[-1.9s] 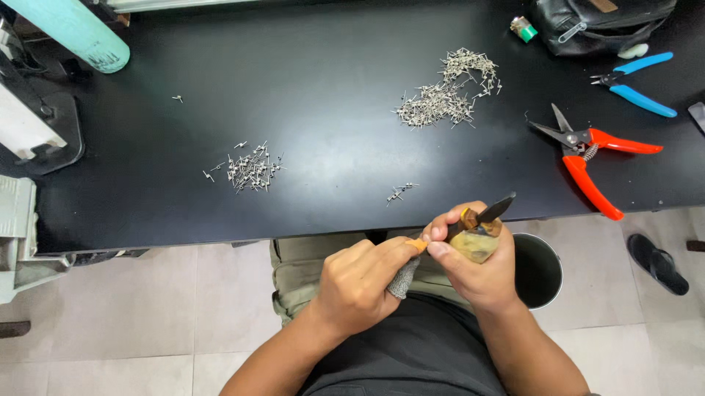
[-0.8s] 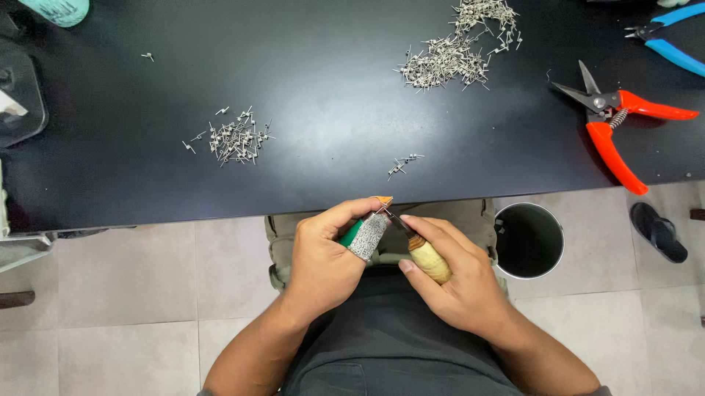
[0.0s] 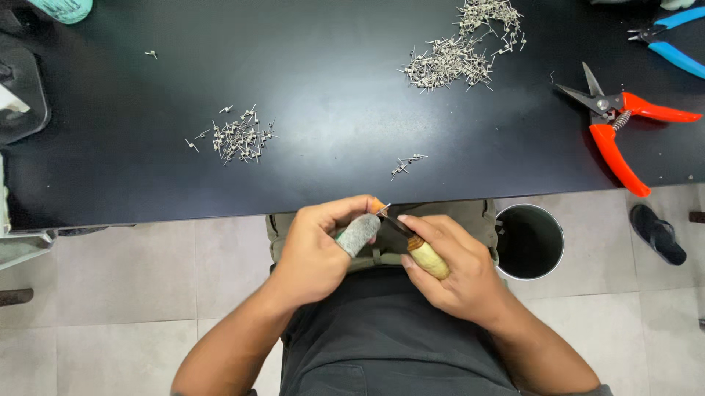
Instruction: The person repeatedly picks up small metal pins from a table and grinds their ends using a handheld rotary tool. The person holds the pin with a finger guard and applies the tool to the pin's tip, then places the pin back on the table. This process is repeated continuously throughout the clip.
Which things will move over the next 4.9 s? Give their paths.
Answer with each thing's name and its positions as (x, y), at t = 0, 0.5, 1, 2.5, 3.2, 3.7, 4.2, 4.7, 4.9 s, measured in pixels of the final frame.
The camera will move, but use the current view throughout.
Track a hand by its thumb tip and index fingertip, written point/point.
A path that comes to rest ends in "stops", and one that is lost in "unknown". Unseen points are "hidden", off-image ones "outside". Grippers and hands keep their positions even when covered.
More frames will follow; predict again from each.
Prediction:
pliers with yellowish tape-wrapped handle: (418, 244) (418, 246) (422, 249) (422, 248) (419, 249) (456, 281) (451, 292) stops
green cylindrical pin holder: (342, 233) (344, 231) (347, 230) (363, 240) hidden hidden hidden (359, 286) (359, 285)
small metal pin: (384, 209) (387, 208) (381, 205) (381, 217) (382, 216) (380, 319) (368, 314) (378, 323) (377, 324)
left hand: (382, 225)/(392, 212) (347, 227)/(376, 208) (375, 225)/(384, 204) (384, 230)/(365, 209) (380, 228)/(376, 217) (370, 315)/(368, 329) (359, 311)/(352, 316) (362, 323)/(362, 315) (364, 325)/(364, 321)
right hand: (403, 254)/(402, 217) (407, 263)/(405, 221) (412, 268)/(408, 226) (415, 265)/(407, 223) (428, 256)/(413, 221) (453, 287)/(431, 283) (452, 299)/(422, 290) (444, 309)/(419, 292) (448, 305)/(420, 291)

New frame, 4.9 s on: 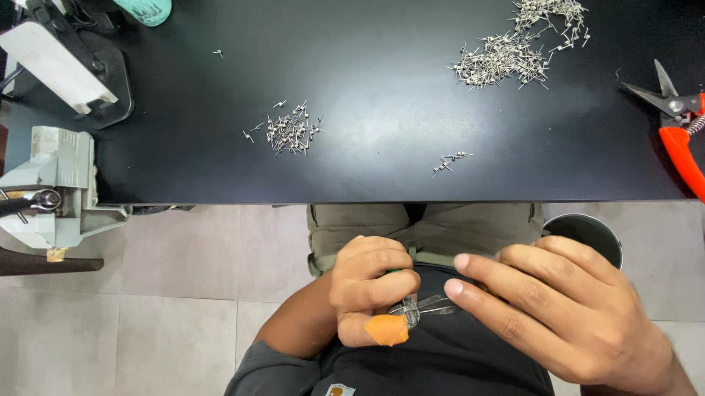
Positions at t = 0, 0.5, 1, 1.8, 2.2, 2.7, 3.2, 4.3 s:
pliers with yellowish tape-wrapped handle: (485, 289) (554, 177) (464, 146) (530, 193) (531, 202) (464, 232) (462, 235) (459, 240)
green cylindrical pin holder: (397, 272) (333, 202) (286, 150) hidden hidden (394, 214) (397, 217) hidden
small metal pin: hidden hidden hidden (467, 201) (471, 207) (430, 190) (433, 192) (432, 196)
left hand: (399, 310)/(399, 307) (351, 215)/(343, 197) (297, 133)/(285, 110) (440, 217)/(461, 208) (437, 220)/(465, 211) (427, 209)/(433, 187) (419, 216)/(436, 190) (388, 214)/(425, 192)
right hand: (486, 298)/(457, 283) (518, 183)/(541, 138) (469, 159)/(467, 141) (467, 206)/(490, 181) (473, 212)/(495, 191) (451, 253)/(456, 202) (448, 250)/(449, 207) (445, 254)/(448, 213)

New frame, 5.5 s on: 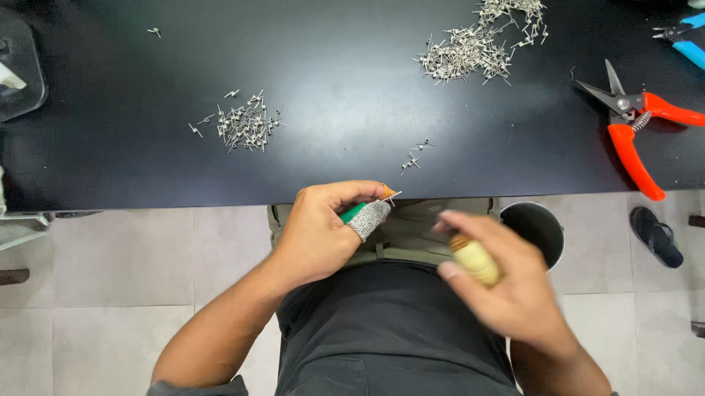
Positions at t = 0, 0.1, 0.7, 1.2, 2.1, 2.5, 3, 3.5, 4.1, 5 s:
pliers with yellowish tape-wrapped handle: (463, 245) (521, 215) (430, 134) (515, 169) (439, 232) (428, 239) stops
green cylindrical pin holder: (352, 213) (354, 212) (213, 157) (267, 179) (360, 217) (361, 222) (359, 222) (359, 225) (355, 222) (358, 218)
small metal pin: (392, 197) (394, 197) (245, 131) hidden hidden hidden hidden hidden hidden hidden
left hand: (383, 213)/(395, 200) (386, 211)/(397, 201) (229, 154)/(229, 108) (387, 225)/(400, 207) (391, 209)/(397, 185) (386, 218)/(398, 188) (391, 215)/(397, 194) (393, 214)/(402, 196) (385, 210)/(396, 195) (399, 210)/(405, 216)
right hand: (446, 264)/(447, 216) (497, 231)/(516, 178) (431, 147)/(428, 128) (459, 193)/(484, 154) (424, 256)/(428, 203) (414, 255)/(415, 211) (416, 254)/(417, 211) (416, 252)/(415, 209) (413, 247)/(414, 208) (416, 253)/(418, 211)

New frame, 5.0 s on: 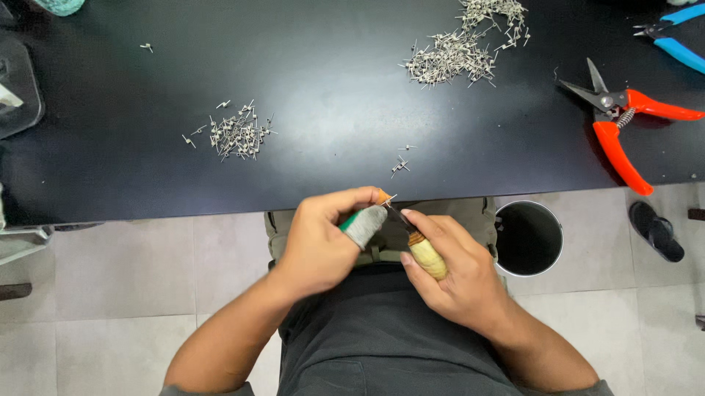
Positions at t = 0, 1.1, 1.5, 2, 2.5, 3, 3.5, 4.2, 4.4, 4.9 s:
pliers with yellowish tape-wrapped handle: (419, 242) (429, 239) (427, 241) (424, 250) (433, 250) (437, 305) (434, 286) (407, 137) (493, 136) (491, 221)
green cylindrical pin holder: (348, 222) (356, 227) (364, 239) (373, 253) hidden hidden hidden (237, 175) (350, 235) hidden
small metal pin: (390, 200) (387, 198) (391, 202) (386, 217) (381, 265) (374, 337) (371, 323) hidden hidden hidden
left hand: (387, 213)/(394, 219) (375, 218)/(378, 195) (354, 222)/(384, 209) (380, 216)/(383, 219) (369, 260)/(366, 241) (366, 326)/(358, 339) (351, 328)/(365, 304) (258, 155)/(228, 120) (371, 221)/(380, 200) (390, 251)/(429, 234)
right hand: (407, 255)/(407, 214) (416, 259)/(411, 211) (414, 261)/(407, 215) (417, 263)/(407, 223) (439, 262)/(417, 236) (433, 306)/(408, 306) (432, 288)/(407, 283) (411, 152)/(410, 135) (440, 148)/(461, 128) (442, 231)/(456, 215)

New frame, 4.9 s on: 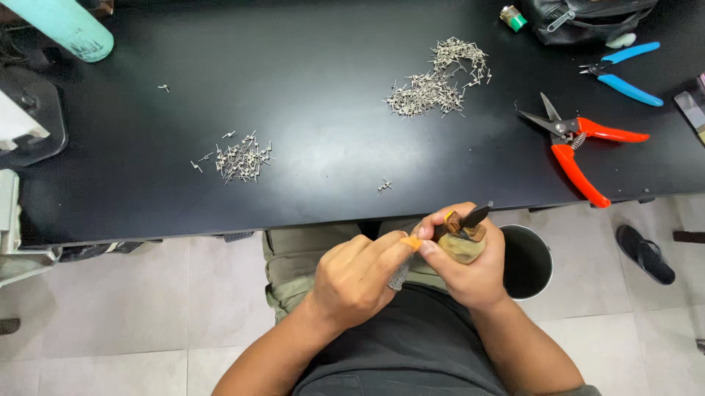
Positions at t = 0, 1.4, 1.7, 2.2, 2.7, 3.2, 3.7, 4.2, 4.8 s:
pliers with yellowish tape-wrapped handle: (464, 231) (406, 254) (407, 253) (404, 252) (406, 257) (403, 256) (403, 257) (464, 212) (396, 157)
green cylindrical pin holder: hidden (343, 242) (347, 244) hidden hidden hidden (343, 244) (302, 226) (250, 201)
small metal pin: hidden (372, 219) (376, 222) (376, 210) (374, 224) (375, 221) (377, 224) (339, 201) hidden
left hand: (375, 259)/(408, 241) (362, 239)/(373, 211) (368, 242)/(380, 214) (338, 230)/(367, 207) (362, 234)/(372, 221) (370, 236)/(378, 231) (356, 246)/(378, 233) (324, 226)/(340, 205) (276, 186)/(274, 161)
right hand: (423, 242)/(433, 226) (397, 271)/(390, 231) (398, 269)/(391, 229) (397, 269)/(392, 227) (398, 272)/(392, 233) (395, 270)/(390, 231) (395, 275)/(390, 234) (431, 228)/(454, 180) (402, 172)/(394, 159)

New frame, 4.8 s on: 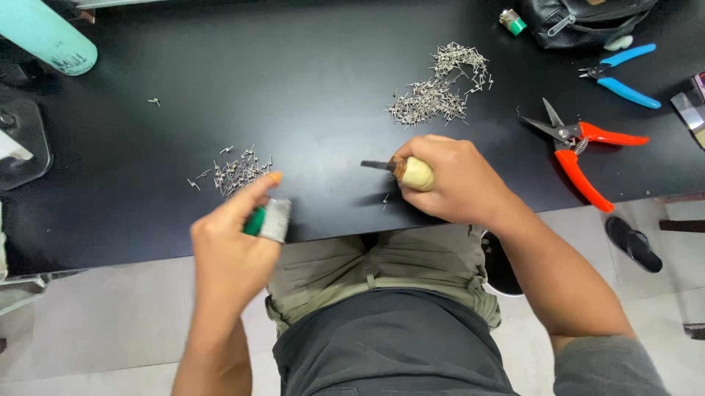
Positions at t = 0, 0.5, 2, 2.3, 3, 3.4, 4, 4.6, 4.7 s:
pliers with yellowish tape-wrapped handle: (402, 168) (386, 207) (430, 248) (422, 262) (418, 262) stops
green cylindrical pin holder: (256, 221) (302, 250) (361, 250) (359, 253) hidden hidden (347, 257) (350, 256) (353, 256)
left hand: (281, 204)/(278, 178) (335, 243)/(331, 212) (384, 241)/(393, 219) (383, 245)/(389, 223) (350, 252)/(384, 220) (374, 227)/(380, 217) (380, 248)/(387, 236) (370, 252)/(383, 230) (367, 255)/(384, 232)
right hand: (409, 184)/(401, 171) (391, 210)/(383, 197) (417, 275)/(419, 221) (410, 280)/(408, 239) (410, 279)/(406, 238) (411, 281)/(406, 238) (408, 279)/(402, 242) stops

